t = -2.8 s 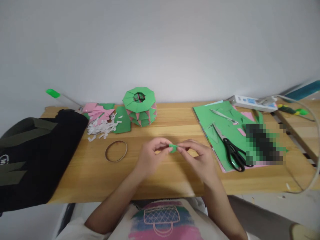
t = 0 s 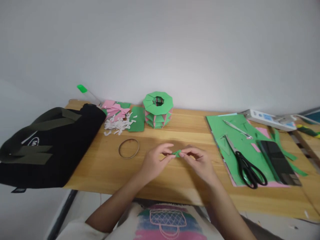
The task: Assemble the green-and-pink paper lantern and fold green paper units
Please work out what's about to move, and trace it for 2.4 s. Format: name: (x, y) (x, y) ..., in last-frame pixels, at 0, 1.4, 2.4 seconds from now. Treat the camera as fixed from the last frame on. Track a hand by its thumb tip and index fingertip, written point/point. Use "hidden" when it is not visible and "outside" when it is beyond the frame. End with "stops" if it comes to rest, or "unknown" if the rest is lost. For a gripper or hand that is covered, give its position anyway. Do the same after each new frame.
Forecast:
small folded green paper unit: (177, 153) (193, 132) (193, 132)
thin roll of double-sided tape: (129, 148) (175, 176) (176, 178)
left hand: (173, 155)/(173, 146) (164, 191)/(169, 183) (179, 179)/(183, 168)
right hand: (181, 153)/(179, 155) (184, 177)/(178, 169) (184, 167)/(175, 163)

